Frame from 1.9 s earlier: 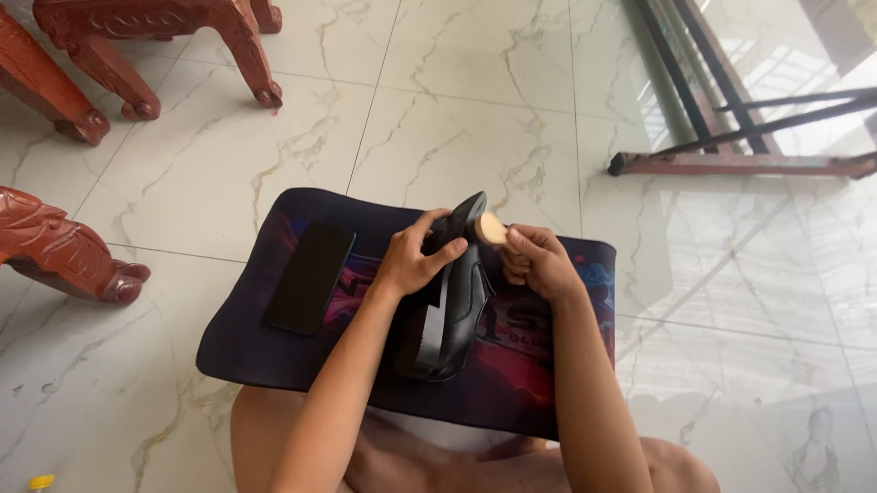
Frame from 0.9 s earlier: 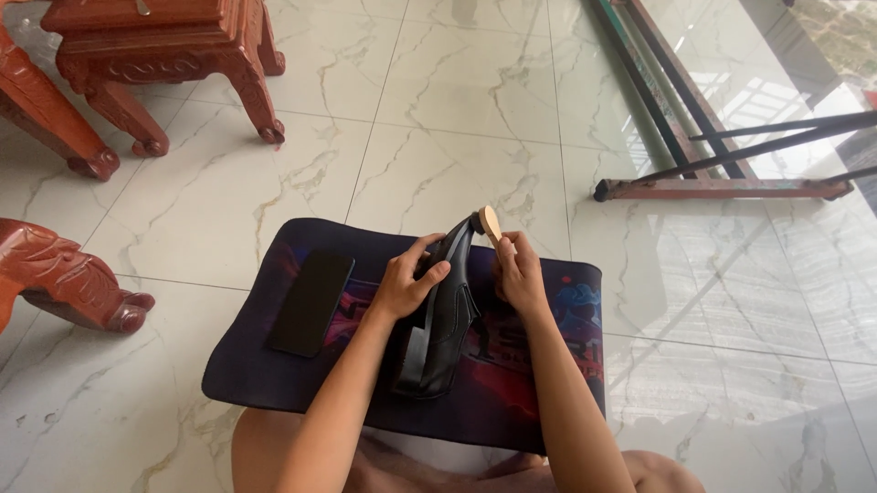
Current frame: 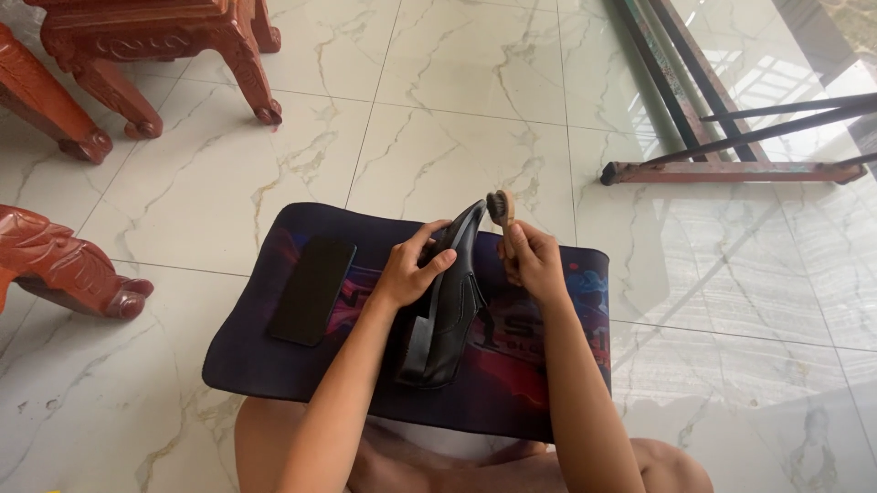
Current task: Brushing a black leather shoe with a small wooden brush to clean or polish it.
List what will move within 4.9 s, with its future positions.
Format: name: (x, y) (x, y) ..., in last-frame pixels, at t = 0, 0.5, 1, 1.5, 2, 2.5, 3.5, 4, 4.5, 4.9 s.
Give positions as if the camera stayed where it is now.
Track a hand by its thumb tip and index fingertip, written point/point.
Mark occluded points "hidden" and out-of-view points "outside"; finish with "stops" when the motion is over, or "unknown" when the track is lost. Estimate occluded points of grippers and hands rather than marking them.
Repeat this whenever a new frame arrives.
small wooden shoe brush: (504, 218) (504, 215) (508, 225) (512, 221) (504, 232) (495, 245) (492, 248) (492, 245) (490, 242) (507, 228)
left hand: (458, 253)/(454, 223) (457, 253)/(454, 223) (456, 255)/(459, 223) (461, 271)/(460, 223) (460, 280)/(463, 242) (465, 276)/(470, 235) (461, 264)/(466, 231) stops
right hand: (516, 221)/(501, 248) (515, 221)/(497, 230) (528, 219)/(511, 219) (517, 229)/(514, 218) (522, 226)/(498, 255) (511, 227)/(497, 237) (510, 224)/(497, 241) (507, 231)/(495, 235) (509, 231)/(494, 238) (537, 219)/(517, 220)

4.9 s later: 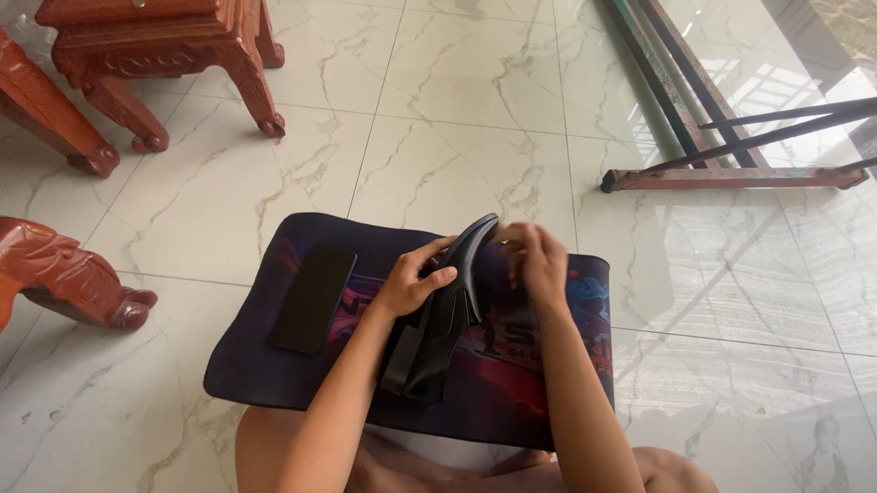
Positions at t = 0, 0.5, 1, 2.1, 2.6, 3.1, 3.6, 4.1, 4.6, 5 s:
small wooden shoe brush: (504, 234) (509, 225) (490, 247) (491, 246) (497, 240) (495, 241) (481, 253) (479, 265) (479, 267) (478, 253)
left hand: (458, 271)/(463, 240) (457, 272)/(462, 242) (456, 269)/(462, 243) (456, 263)/(463, 240) (455, 261)/(458, 238) (452, 259)/(456, 236) (443, 250)/(448, 228) stops
right hand: (534, 225)/(515, 226) (540, 222)/(522, 217) (510, 235)/(495, 242) (508, 236)/(491, 242) (520, 230)/(502, 233) (520, 230)/(500, 235) (502, 241)/(485, 247) (492, 249)/(476, 260) (492, 250)/(478, 262) (496, 242)/(479, 249)

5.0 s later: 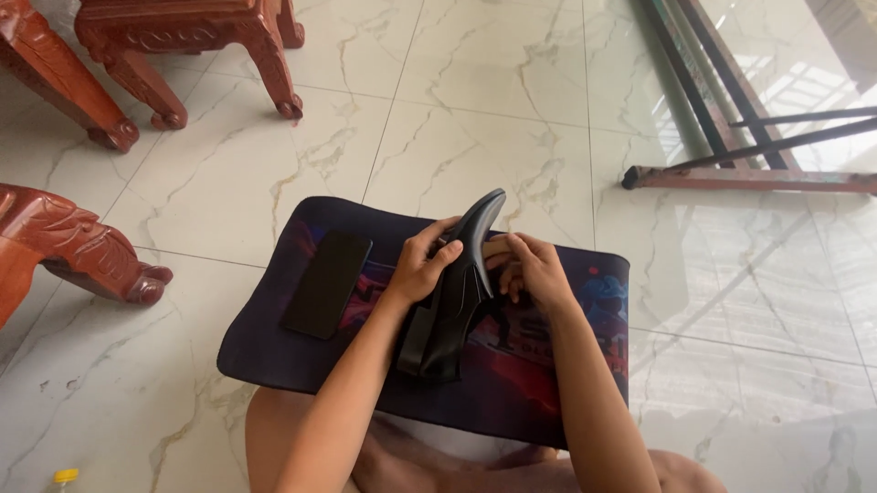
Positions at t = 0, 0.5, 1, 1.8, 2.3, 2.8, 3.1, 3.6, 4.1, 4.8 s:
small wooden shoe brush: (496, 246) (497, 246) (498, 257) (497, 239) (507, 240) (505, 241) (508, 238) (528, 220) (532, 217) (515, 234)
left hand: (461, 243)/(465, 222) (473, 261)/(474, 222) (472, 258)/(471, 222) (448, 234)/(464, 213) (449, 231)/(470, 217) (449, 236)/(468, 221) (453, 238)/(471, 220) (459, 242)/(476, 226) stops
right hand: (514, 236)/(496, 242) (513, 235)/(494, 239) (512, 237)/(498, 253) (521, 231)/(502, 230) (537, 230)/(516, 230) (518, 232)/(503, 234) (525, 229)/(509, 231) (566, 219)/(545, 211) (568, 214)/(546, 207) (544, 224)/(520, 225)

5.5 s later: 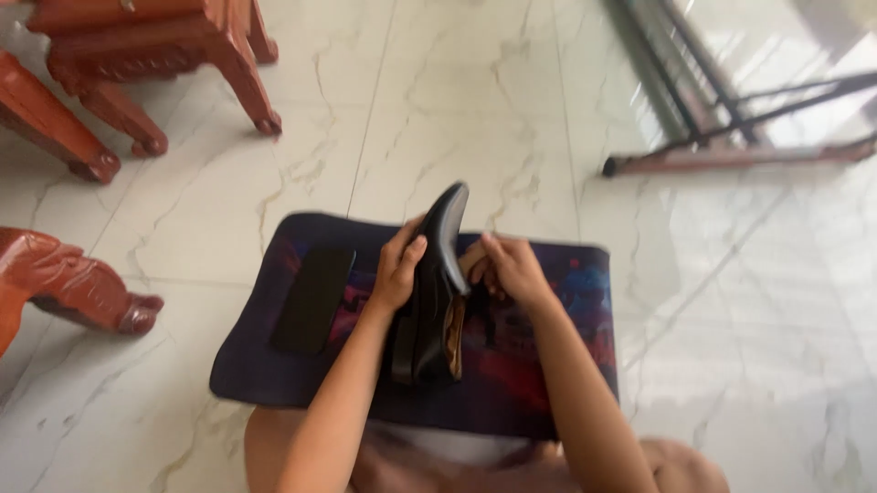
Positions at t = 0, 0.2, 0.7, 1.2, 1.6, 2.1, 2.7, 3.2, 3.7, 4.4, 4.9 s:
black leather shoe: (433, 288) (430, 288) (426, 288) (430, 291) (426, 292) (431, 291) (425, 304) (429, 300) stops
small wooden shoe brush: (473, 256) (478, 244) (475, 245) (468, 252) (472, 256) (478, 219) (477, 228) (472, 235) (476, 226) (470, 241) (467, 248)
left hand: (421, 236)/(435, 215) (418, 237)/(432, 216) (415, 236)/(429, 216) (424, 242)/(431, 220) (415, 240)/(426, 219) (427, 244)/(430, 218) (443, 252)/(438, 229) (438, 246)/(435, 224) (435, 242)/(430, 223) (441, 242)/(420, 225) (440, 240)/(414, 227)
right hand: (491, 234)/(472, 251) (503, 226)/(482, 241) (502, 224)/(484, 235) (484, 233)/(467, 246) (494, 231)/(477, 249) (512, 232)/(498, 217) (490, 235)/(486, 206) (491, 236)/(478, 247) (494, 222)/(495, 246) (488, 231)/(482, 248) (485, 236)/(479, 251)

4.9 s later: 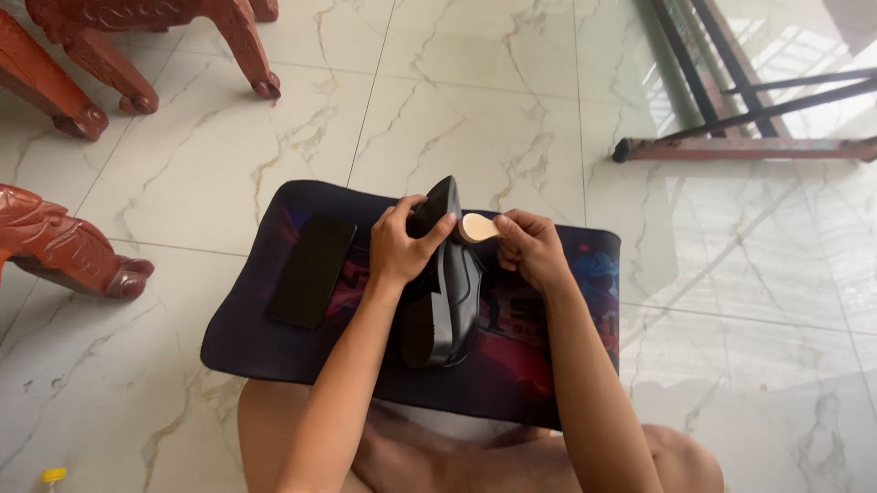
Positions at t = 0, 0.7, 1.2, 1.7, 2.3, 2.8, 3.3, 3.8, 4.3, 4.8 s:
small wooden shoe brush: (482, 229) (472, 274) (477, 278) (476, 280) (474, 261) (472, 266) (476, 248) (476, 260) (482, 225) (481, 235)
right hand: (502, 217)/(494, 233) (480, 256)/(485, 265) (484, 259)/(489, 268) (484, 261)/(487, 268) (486, 241)/(488, 253) (484, 248)/(488, 260) (492, 234)/(489, 249) (490, 238)/(488, 252) (504, 219)/(501, 243) (498, 224)/(498, 249)

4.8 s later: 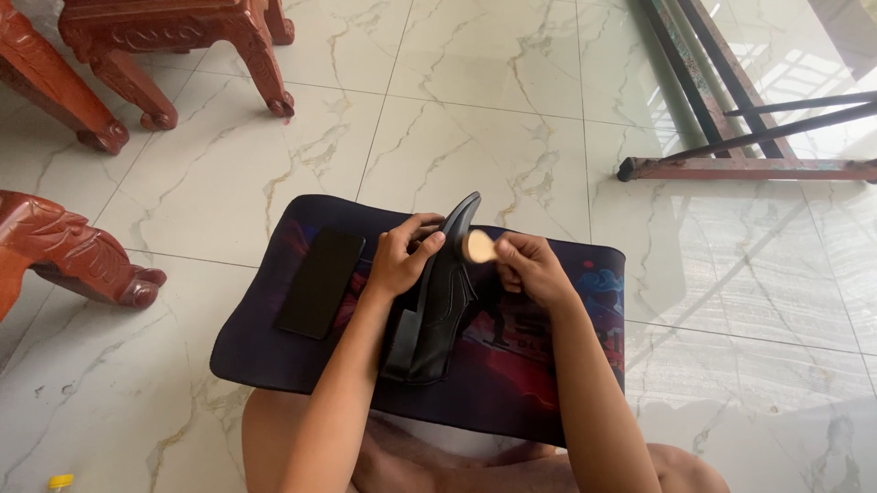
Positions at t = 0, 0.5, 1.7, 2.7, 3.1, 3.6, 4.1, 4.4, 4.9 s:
small wooden shoe brush: (484, 248) (499, 213) (483, 248) (484, 228) (477, 247) (483, 228) (474, 253) (470, 258) (484, 224)
left hand: (444, 233)/(445, 221) (451, 241)/(459, 223) (438, 233)/(456, 226) (442, 237)/(452, 233) (435, 226)/(441, 212) (423, 229)/(427, 215) (432, 215)/(448, 205) (420, 227)/(431, 218) (427, 225)/(441, 218)
right hand: (500, 238)/(500, 262) (521, 215)/(514, 243) (498, 239)/(506, 266) (505, 225)/(505, 253) (496, 239)/(497, 263) (506, 225)/(502, 249) (489, 244)/(491, 263) (486, 246)/(491, 271) (505, 223)/(501, 248)

